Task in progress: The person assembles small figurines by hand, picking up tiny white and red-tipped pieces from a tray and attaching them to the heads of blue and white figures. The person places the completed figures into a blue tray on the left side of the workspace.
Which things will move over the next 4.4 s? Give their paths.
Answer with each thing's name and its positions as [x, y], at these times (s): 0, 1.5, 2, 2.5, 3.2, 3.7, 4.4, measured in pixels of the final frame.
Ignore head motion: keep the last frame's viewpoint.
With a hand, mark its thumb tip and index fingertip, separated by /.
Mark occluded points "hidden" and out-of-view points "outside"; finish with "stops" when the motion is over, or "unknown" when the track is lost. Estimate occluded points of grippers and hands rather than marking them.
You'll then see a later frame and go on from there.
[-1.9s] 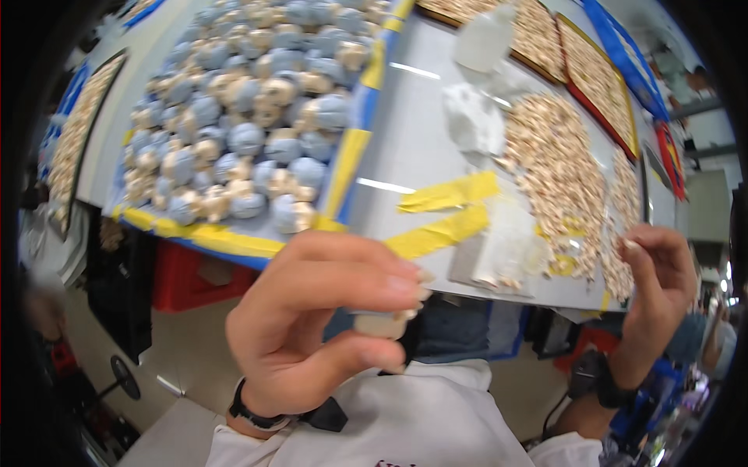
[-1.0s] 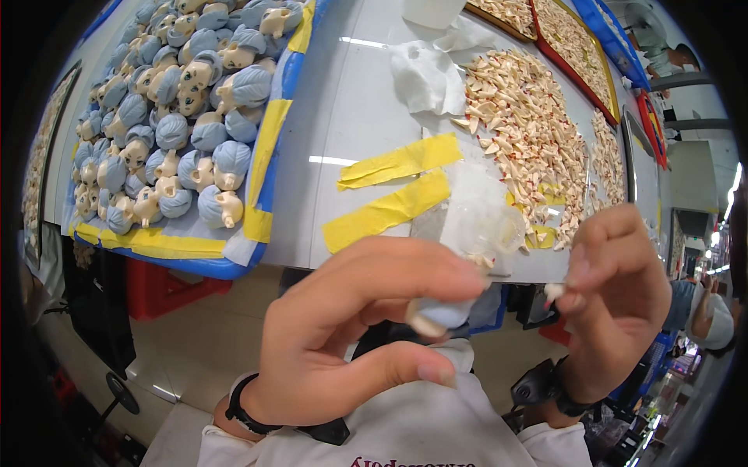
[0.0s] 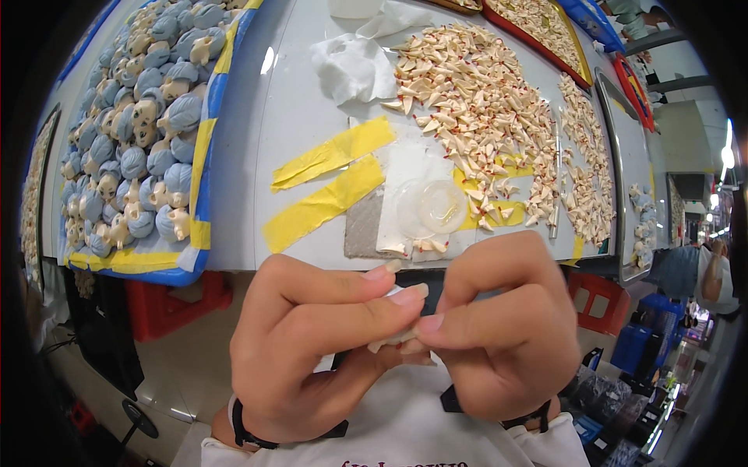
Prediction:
blue-haired doll head: [392, 327] [333, 319] [346, 295] [369, 317] [377, 332] [476, 289] hidden
red-tipped cream ear piece: [406, 336] [324, 330] [329, 326] [335, 321] [345, 337] hidden hidden
red-tipped cream ear piece: hidden [529, 195] [463, 209] [472, 218] [404, 333] hidden hidden
left hand: [409, 344]/[387, 302] [376, 371]/[327, 285] [383, 400]/[350, 325] [397, 374]/[365, 278] [414, 390]/[360, 281] [425, 354]/[391, 291] [132, 215]/[94, 137]
right hand: [441, 312]/[468, 310] [526, 199]/[547, 173] [485, 214]/[494, 199] [479, 233]/[491, 216] [418, 323]/[434, 327] [489, 315]/[501, 222] [620, 211]/[621, 188]

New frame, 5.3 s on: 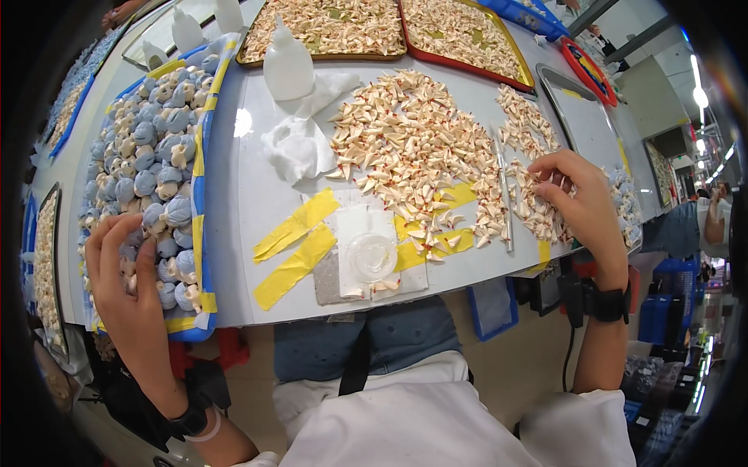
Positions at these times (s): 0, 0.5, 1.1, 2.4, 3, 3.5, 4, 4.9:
blue-haired doll head: hidden [112, 261] [119, 331] [199, 350] [281, 337] [305, 349] [352, 352] [364, 352]
red-tipped cream ear piece: hidden hidden hidden hidden [589, 153] [394, 259] [419, 320] [376, 356]
left hand: [143, 247]/[134, 222] [124, 258]/[109, 233] [137, 361]/[113, 317] [209, 347]/[215, 311] [285, 373]/[282, 317] [333, 394]/[295, 329] [368, 387]/[344, 335] [376, 370]/[346, 331]
right hand: [546, 189]/[546, 176] [548, 186]/[548, 176] [544, 173]/[545, 166] [600, 171]/[598, 162] [592, 159]/[585, 143] [409, 246]/[402, 231] [415, 322]/[433, 295] [393, 339]/[403, 327]

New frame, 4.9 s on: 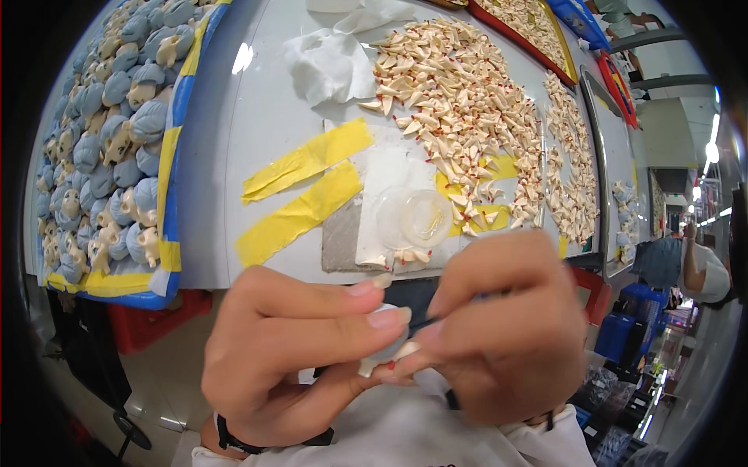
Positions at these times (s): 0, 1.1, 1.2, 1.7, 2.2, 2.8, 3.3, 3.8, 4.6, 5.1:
blue-haired doll head: [383, 344] [325, 315] [321, 316] [306, 326] [301, 339] [344, 327] [352, 340] [371, 352] [630, 216] hidden
red-tipped cream ear piece: [403, 353] [346, 323] [343, 325] [321, 342] [290, 353] [304, 342] [317, 331] [340, 362] hidden hidden
red-tipped cream ear piece: hidden hidden [554, 175] [571, 213] [526, 185] [449, 231] [475, 205] [397, 348] hidden hidden
left hand: [390, 365]/[368, 319] [337, 336]/[304, 288] [334, 340]/[301, 293] [354, 380]/[286, 287] [351, 401]/[283, 303] [371, 367]/[341, 286] [392, 405]/[332, 276] [395, 437]/[340, 320] [84, 215]/[51, 153] [78, 165]/[64, 124]
right hand: [423, 331]/[457, 322] [552, 168]/[555, 154] [566, 179]/[570, 162] [570, 217]/[567, 196] [530, 189]/[550, 169] [471, 225]/[475, 217] [473, 226]/[494, 213] [398, 351]/[424, 350] [623, 222]/[622, 206] [604, 199]/[604, 173]

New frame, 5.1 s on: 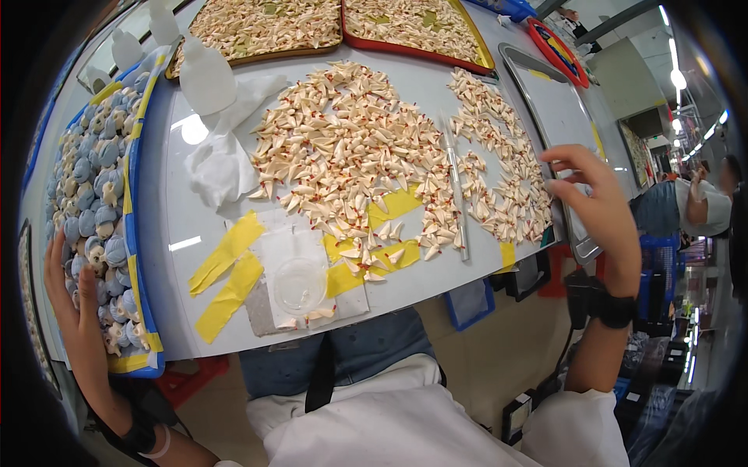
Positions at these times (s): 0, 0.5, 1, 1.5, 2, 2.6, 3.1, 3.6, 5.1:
blue-haired doll head: hidden hidden hidden [87, 273] [171, 381] [244, 379] [257, 375] [267, 371] [271, 374]
red-tipped cream ear piece: hidden hidden [525, 151] [543, 168] [358, 274] [313, 294] [307, 408] [279, 371] [284, 377]
left hand: [83, 269]/[62, 236] [88, 273]/[81, 240] [92, 267]/[80, 241] [96, 282]/[78, 260] [203, 440]/[171, 366] [266, 435]/[241, 357] [332, 420]/[286, 393] [302, 394]/[247, 353] [299, 388]/[262, 364]
right hand: [558, 187]/[553, 159] [518, 170]/[521, 164] [537, 157]/[536, 150] [551, 163]/[550, 161] [387, 267]/[364, 257] [338, 292]/[317, 286] [333, 378]/[308, 397] [445, 181]/[433, 138] [430, 161]/[428, 147]

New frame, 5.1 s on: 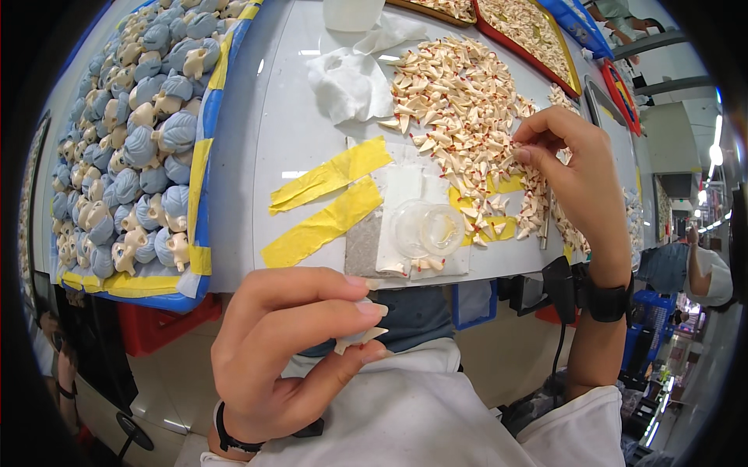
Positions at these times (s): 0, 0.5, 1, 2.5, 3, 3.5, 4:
blue-haired doll head: [354, 330] [350, 331] [350, 333] [360, 349] [367, 341] [363, 343] [370, 353]
red-tipped cream ear piece: [372, 335] [368, 331] [367, 333] [353, 356] [344, 345] [334, 335] [337, 354]
red-tipped cream ear piece: hidden hidden hidden [463, 240] [456, 237] [455, 234] [402, 350]
left hand: [376, 350]/[357, 316] [369, 346]/[348, 308] [370, 348]/[351, 314] [385, 418]/[340, 320] [396, 417]/[365, 338] [398, 405]/[366, 305] [383, 415]/[348, 311]
right hand: [530, 153]/[531, 140] [547, 144]/[549, 129] [563, 134]/[556, 122] [495, 235]/[491, 227] [492, 231]/[489, 228] [486, 233]/[491, 224] [409, 346]/[430, 345]

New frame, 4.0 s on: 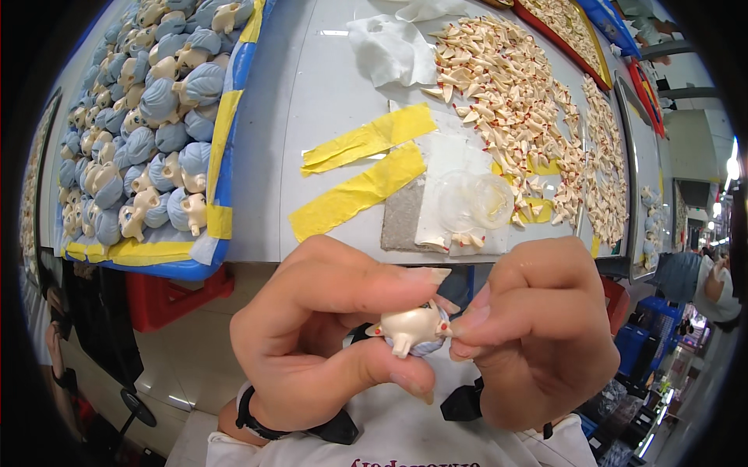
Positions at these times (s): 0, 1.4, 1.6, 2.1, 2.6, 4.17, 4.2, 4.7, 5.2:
blue-haired doll head: hidden hidden hidden [80, 157] [246, 300] [421, 305] [421, 303] [464, 314] [449, 317]
red-tipped cream ear piece: hidden hidden hidden [621, 149] [632, 185] [561, 276] [560, 277] [521, 349] [476, 322]
left hand: [424, 401]/[389, 282] [127, 189]/[114, 136] [152, 152]/[144, 110] [97, 156]/[90, 147] [270, 386]/[240, 304] [472, 370]/[431, 270] [483, 368]/[437, 268] [487, 373]/[467, 271] [452, 332]/[445, 274]
right hand: [451, 324]/[479, 322] [630, 187]/[628, 159] [618, 180]/[617, 171] [628, 165]/[626, 157] [638, 190]/[633, 185] [549, 289]/[583, 261] [551, 289]/[583, 262] [507, 362]/[552, 323] [503, 287]/[543, 282]

